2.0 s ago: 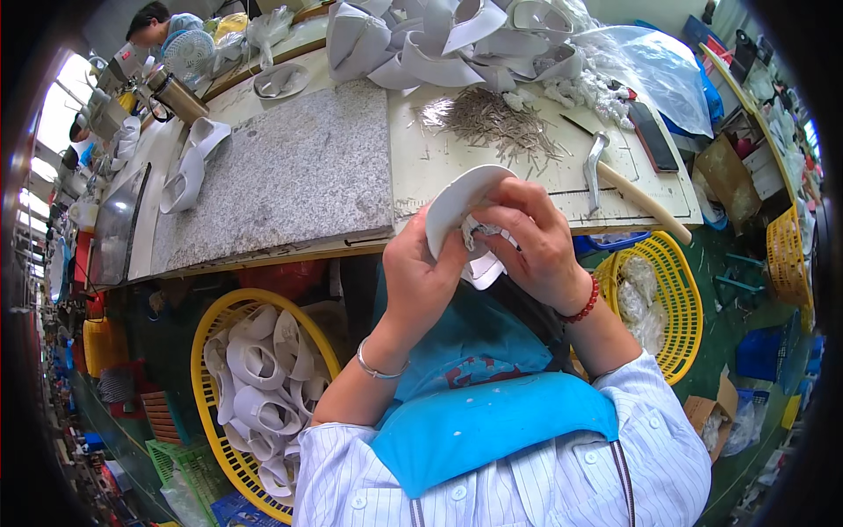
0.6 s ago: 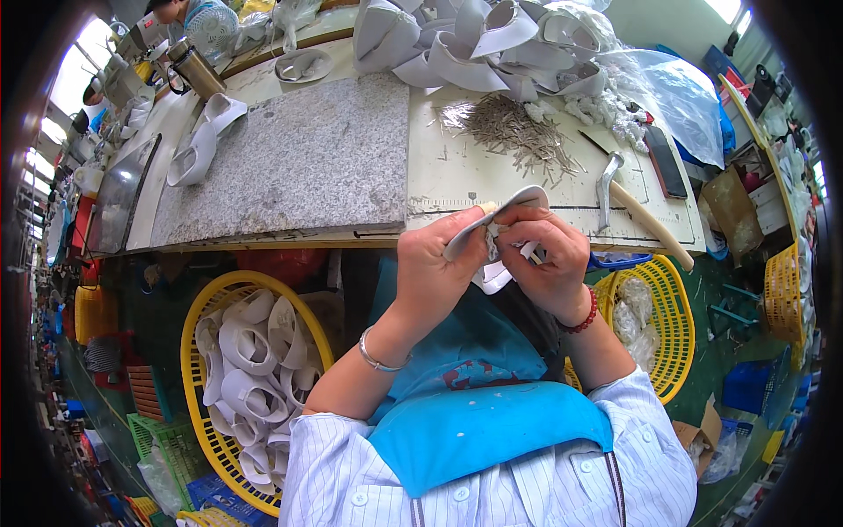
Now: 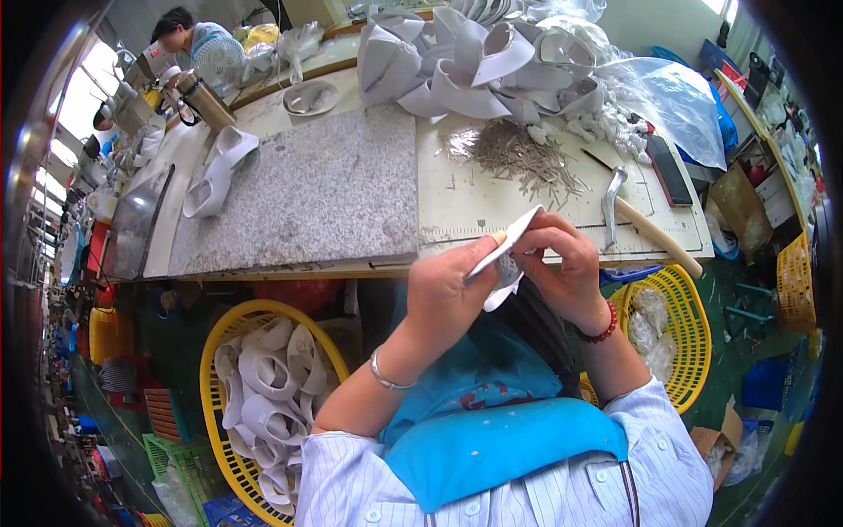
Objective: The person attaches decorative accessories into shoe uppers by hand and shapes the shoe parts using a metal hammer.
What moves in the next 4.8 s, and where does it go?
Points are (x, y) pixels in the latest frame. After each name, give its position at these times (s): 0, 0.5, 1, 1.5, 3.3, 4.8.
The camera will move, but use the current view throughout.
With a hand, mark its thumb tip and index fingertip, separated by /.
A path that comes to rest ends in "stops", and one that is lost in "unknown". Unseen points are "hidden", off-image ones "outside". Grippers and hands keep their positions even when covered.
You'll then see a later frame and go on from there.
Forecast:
white shoe upper: (504, 253) (501, 246) (499, 245) (477, 222) (364, 203) (360, 206)
metal hammer with wooden handle: (640, 224) (640, 224) (640, 224) (640, 224) (438, 212) (417, 223)
left hand: (492, 267)/(499, 234) (490, 258)/(493, 230) (494, 253)/(490, 231) (462, 227)/(463, 213) (370, 242)/(359, 221) (368, 243)/(364, 221)
right hand: (518, 256)/(517, 246) (514, 246)/(514, 237) (510, 244)/(519, 202) (541, 212)/(542, 178) (403, 195)/(409, 197) (399, 216)/(393, 212)

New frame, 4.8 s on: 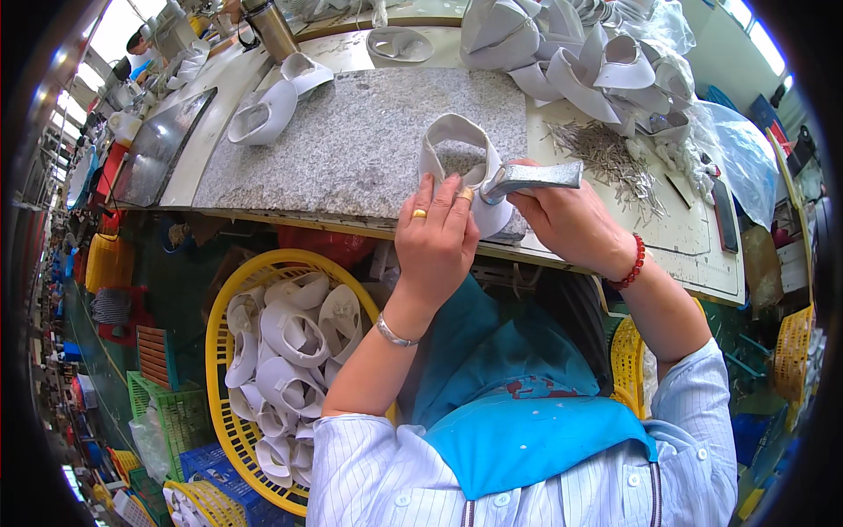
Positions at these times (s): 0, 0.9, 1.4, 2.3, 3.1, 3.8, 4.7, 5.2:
metal hammer with wooden handle: (560, 211) (553, 199) (562, 175) (559, 195) (560, 190) (558, 201) (557, 178) (560, 196)
right hand: (516, 195)/(508, 188) (509, 198)/(506, 187) (516, 189)/(503, 175) (523, 192)/(510, 181) (520, 195)/(506, 183) (501, 194)/(497, 186) (516, 167)/(514, 160) (513, 185)/(510, 180)

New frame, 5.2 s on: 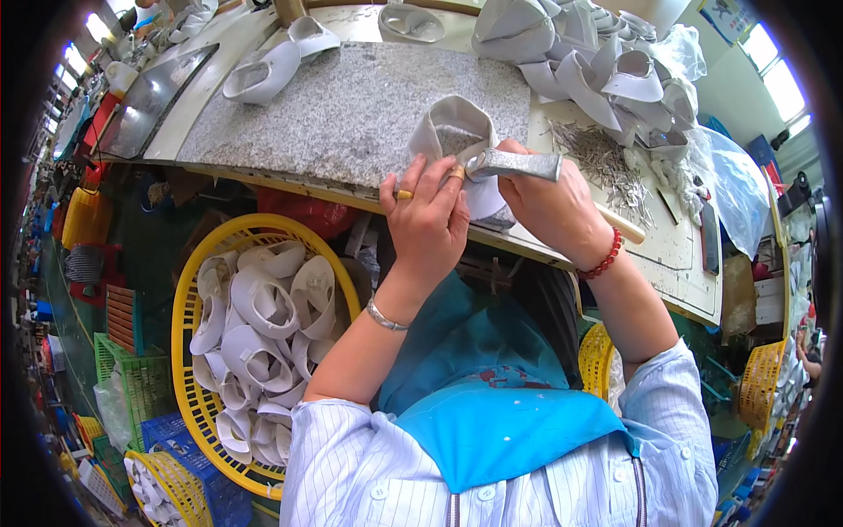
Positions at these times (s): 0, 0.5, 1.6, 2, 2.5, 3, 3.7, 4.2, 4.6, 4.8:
white shoe upper: (458, 149) (458, 154) (461, 154) (461, 159) (454, 149) (420, 75) (375, 3) stops
metal hammer with wooden handle: (560, 191) (565, 182) (563, 179) (575, 172) (551, 187) (659, 236) (676, 282) (674, 282) (671, 276) (671, 274)
left hand: (459, 197)/(459, 177) (455, 198)/(454, 177) (461, 199)/(454, 174) (462, 200)/(454, 172) (461, 194)/(443, 153) (431, 116)/(431, 88) (442, 45)/(431, 29) (484, 38)/(470, 34) (492, 3)/(494, 5) (507, 35)/(515, 35)
right hand: (511, 175)/(508, 170) (519, 163)/(518, 154) (511, 162)/(509, 155) (516, 146)/(513, 139) (495, 173)/(497, 167) (628, 217)/(623, 197) (669, 263)/(677, 233) (661, 264)/(670, 233) (658, 259)/(668, 230) (663, 263)/(667, 230)

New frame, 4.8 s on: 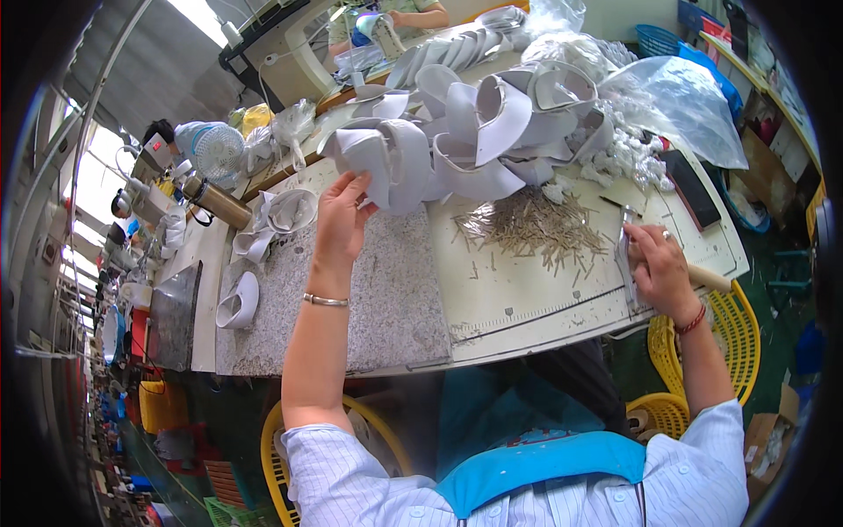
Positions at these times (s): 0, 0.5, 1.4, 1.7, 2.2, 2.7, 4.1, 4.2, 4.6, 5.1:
white shoe upper: hidden (409, 196) (397, 290) (409, 298) stops
small white decorative accessory: hidden hidden hidden hidden hidden (528, 163) (522, 300) (520, 301) (518, 311) (523, 321)
left hand: (364, 175)/(372, 165) (388, 202)/(404, 187) (382, 326)/(390, 322) (366, 323)/(380, 303) (557, 190)/(547, 183) (542, 209)/(536, 181) (512, 303)/(521, 301) (511, 303)/(521, 304) (515, 315)/(521, 313) (510, 315)/(518, 319)
right hand: (645, 263)/(630, 229) (447, 204)/(416, 167) (537, 216)/(524, 196) (557, 233)/(556, 222) (564, 243)/(562, 239) (571, 234)/(567, 227) (542, 316)/(540, 308) (538, 318)/(538, 311) (532, 323)/(542, 315) (545, 326)/(545, 316)

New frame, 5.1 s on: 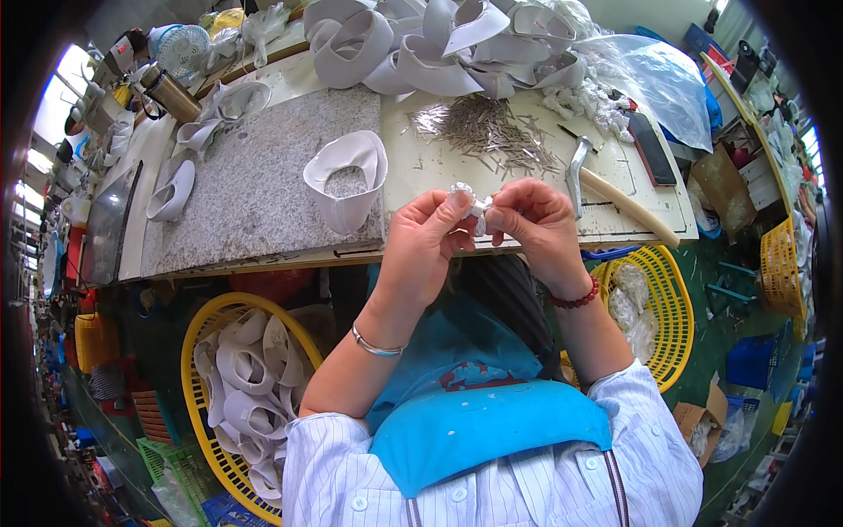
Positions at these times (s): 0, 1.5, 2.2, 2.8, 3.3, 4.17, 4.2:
white shoe upper: (345, 180) (345, 180) (345, 180) (345, 180) (355, 180) (405, 216) (406, 216)
small white decorative accessory: (470, 204) (477, 216) (477, 215) (468, 196) (481, 201) (416, 219) (416, 219)
left hand: (458, 194)/(465, 203) (483, 219)/(477, 212) (478, 213)/(473, 211) (468, 204)/(463, 198) (343, 142)/(332, 131) (370, 176)/(392, 167) (367, 174)/(390, 165)
right hand: (493, 212)/(494, 204) (491, 222)/(481, 198) (496, 218)/(480, 199) (493, 203)/(476, 184) (493, 194)/(483, 183) (426, 211)/(422, 192) (428, 215)/(423, 195)

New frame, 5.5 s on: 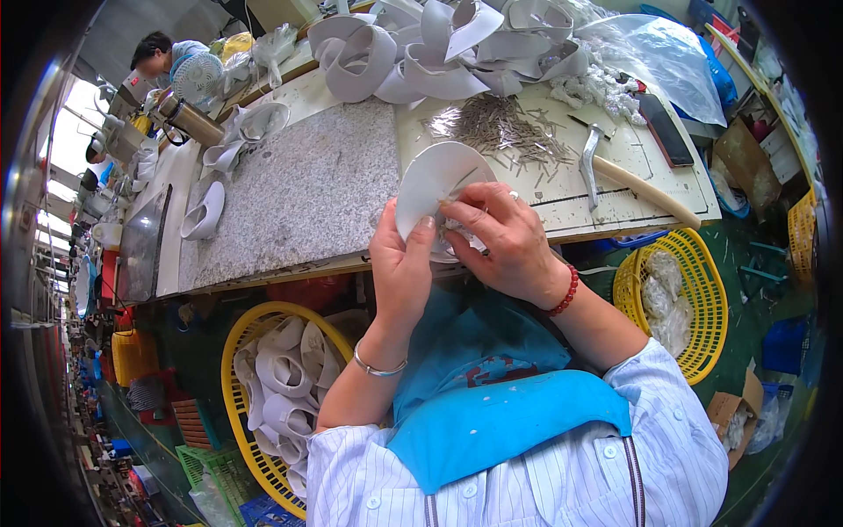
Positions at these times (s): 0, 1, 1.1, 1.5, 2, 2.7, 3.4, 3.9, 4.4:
white shoe upper: (441, 195) (447, 205) (449, 206) (456, 210) (461, 206) (481, 200) (465, 205) stops
small white decorative accessory: (449, 225) (469, 221) (472, 222) (474, 223) (475, 217) (484, 220) (467, 222) stops
left hand: (425, 216)/(426, 196) (443, 228)/(441, 213) (447, 230)/(445, 214) (442, 209)/(439, 190) (449, 231)/(450, 213) (454, 253)/(453, 211) (453, 233)/(448, 206) (451, 222)/(455, 214) (456, 220)/(451, 194)
right hand: (452, 233)/(449, 206) (460, 238)/(461, 214) (461, 237)/(464, 215) (465, 226)/(473, 211) (462, 222)/(475, 207) (465, 222)/(478, 209) (474, 231)/(474, 214) stops

